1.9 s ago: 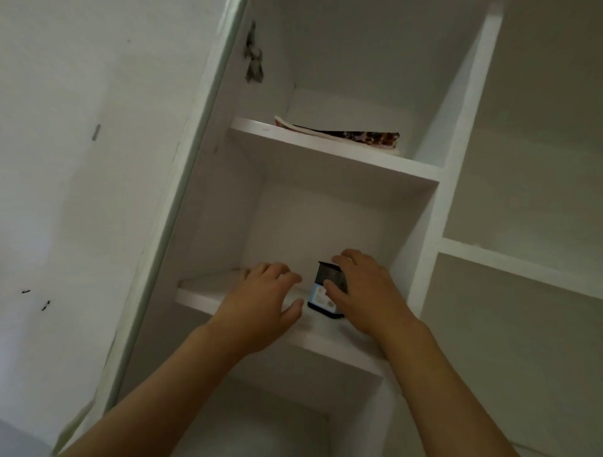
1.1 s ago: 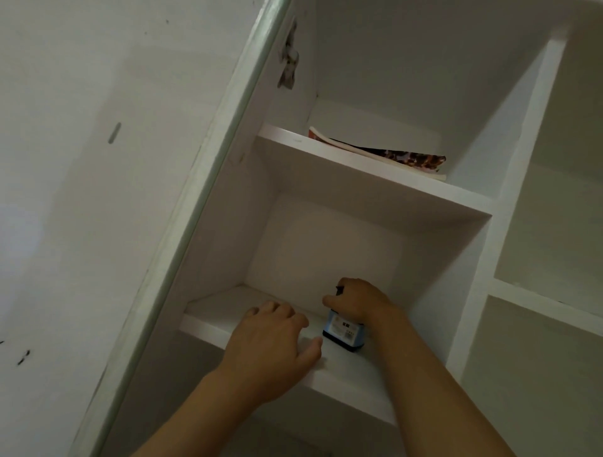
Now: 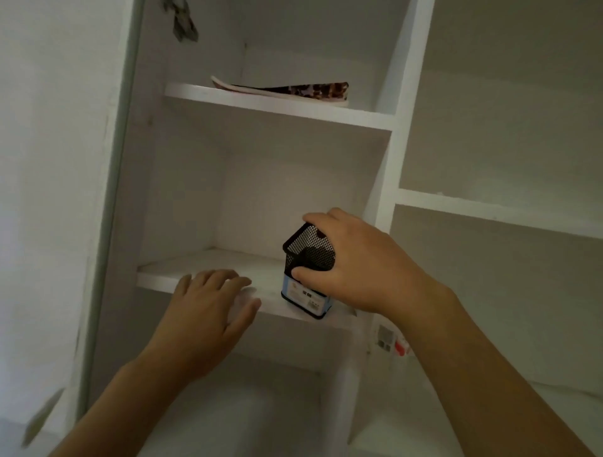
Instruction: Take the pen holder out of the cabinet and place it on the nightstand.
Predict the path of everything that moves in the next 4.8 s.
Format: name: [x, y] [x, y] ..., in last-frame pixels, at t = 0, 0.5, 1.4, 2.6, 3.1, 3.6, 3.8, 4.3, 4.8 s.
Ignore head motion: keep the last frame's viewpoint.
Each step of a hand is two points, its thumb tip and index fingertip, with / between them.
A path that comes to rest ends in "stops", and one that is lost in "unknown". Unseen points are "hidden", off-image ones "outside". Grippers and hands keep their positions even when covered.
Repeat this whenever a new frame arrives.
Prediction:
black mesh pen holder: [309, 270] [269, 422] outside hidden hidden hidden hidden hidden hidden
left hand: [254, 298]/[250, 285] [215, 429]/[205, 392] unknown
right hand: [291, 265]/[301, 211] [251, 454]/[248, 369] unknown

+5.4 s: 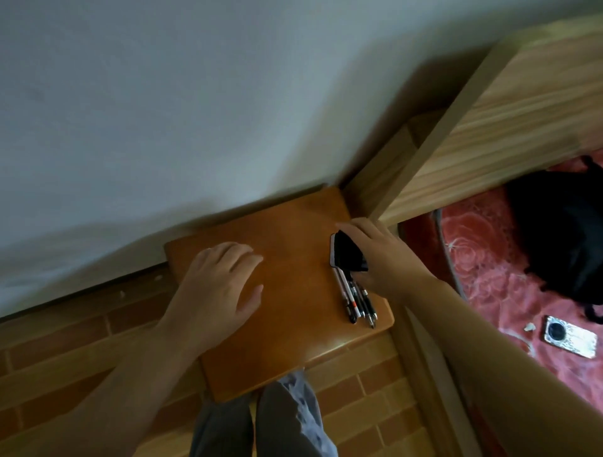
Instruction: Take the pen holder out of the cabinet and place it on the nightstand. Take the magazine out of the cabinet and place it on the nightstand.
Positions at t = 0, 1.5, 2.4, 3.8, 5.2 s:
left hand: [261, 285]/[259, 258] [277, 287]/[274, 269] [276, 290]/[271, 267] unknown
right hand: [350, 272]/[338, 222] [345, 266]/[325, 228] [363, 272]/[342, 222] unknown

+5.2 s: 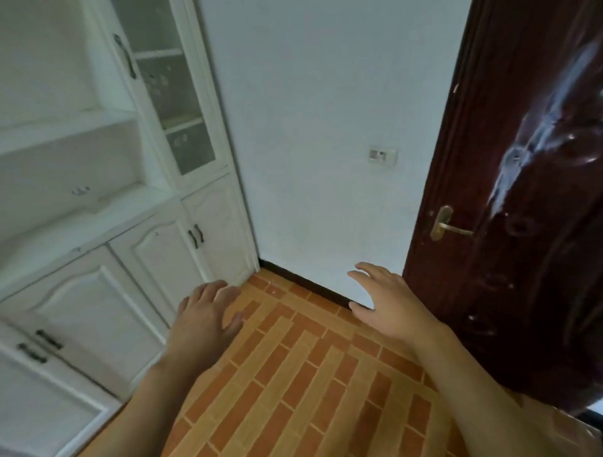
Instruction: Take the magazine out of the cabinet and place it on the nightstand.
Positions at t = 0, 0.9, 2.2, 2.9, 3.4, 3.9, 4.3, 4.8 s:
left hand: [241, 313]/[236, 295] outside outside outside outside outside outside outside
right hand: [351, 298]/[350, 270] [73, 215]/[72, 191] outside outside outside outside outside outside

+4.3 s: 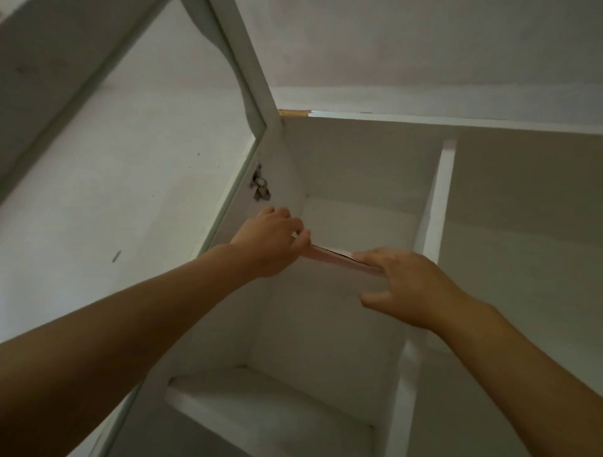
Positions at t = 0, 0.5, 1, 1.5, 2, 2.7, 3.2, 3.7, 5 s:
magazine with red Chinese title: [332, 254] [325, 236] [317, 232] [315, 237] [310, 243] [291, 345] outside hidden hidden
left hand: [309, 231]/[301, 238] [305, 254]/[300, 234] [290, 269]/[284, 242] [293, 252]/[280, 222] [289, 256]/[276, 228] [250, 342]/[244, 294] outside unknown
right hand: [361, 292]/[348, 250] [347, 253]/[352, 248] [329, 255]/[351, 219] [325, 259]/[347, 219] [321, 269]/[347, 225] [324, 375]/[344, 305] outside unknown

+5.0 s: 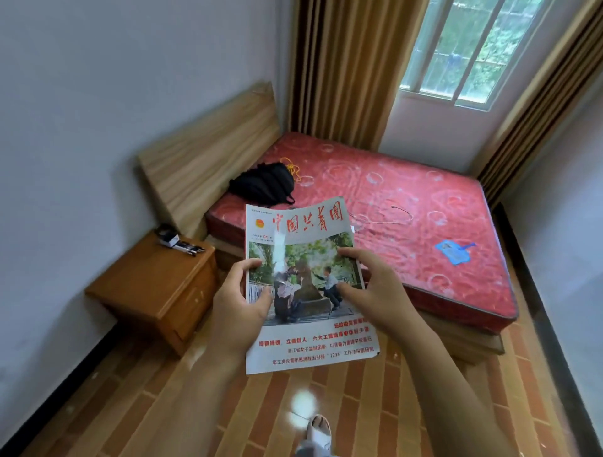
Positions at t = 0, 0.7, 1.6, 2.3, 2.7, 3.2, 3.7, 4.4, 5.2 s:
magazine with red Chinese title: [305, 285] [244, 223] [100, 205] [100, 227] [125, 249] [147, 264] [147, 271] [153, 268] [156, 266]
left hand: [269, 286]/[263, 262] [216, 223]/[210, 207] [69, 213]/[56, 199] [81, 235]/[69, 231] [115, 259]/[106, 257] [142, 278]/[138, 276] [145, 287]/[139, 280] [156, 284]/[148, 274] [161, 281]/[152, 271]
right hand: [341, 284]/[339, 250] [267, 210]/[261, 189] [117, 191]/[109, 176] [115, 216]/[106, 207] [139, 240]/[130, 235] [163, 257]/[154, 253] [159, 274]/[149, 266] [167, 271]/[157, 263] [170, 268]/[161, 260]

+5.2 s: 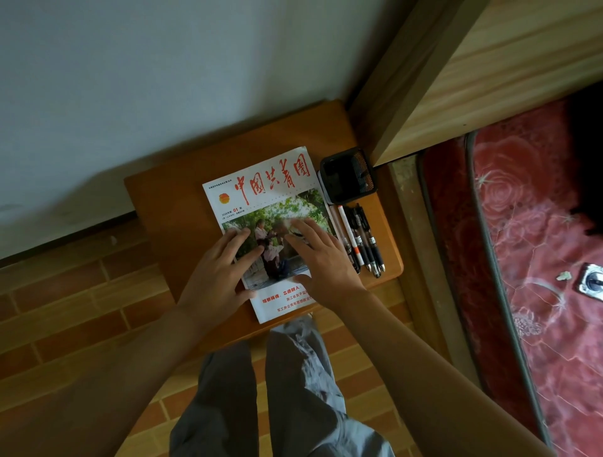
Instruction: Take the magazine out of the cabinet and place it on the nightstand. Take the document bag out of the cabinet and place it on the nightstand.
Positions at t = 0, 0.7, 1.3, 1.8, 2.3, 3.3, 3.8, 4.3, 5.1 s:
magazine with red Chinese title: [273, 236] [289, 240] [289, 240] [289, 240] hidden hidden hidden hidden hidden
left hand: [258, 290]/[258, 245] [219, 298]/[209, 254] unknown
right hand: [291, 273]/[289, 230] [283, 295]/[278, 225] outside unknown

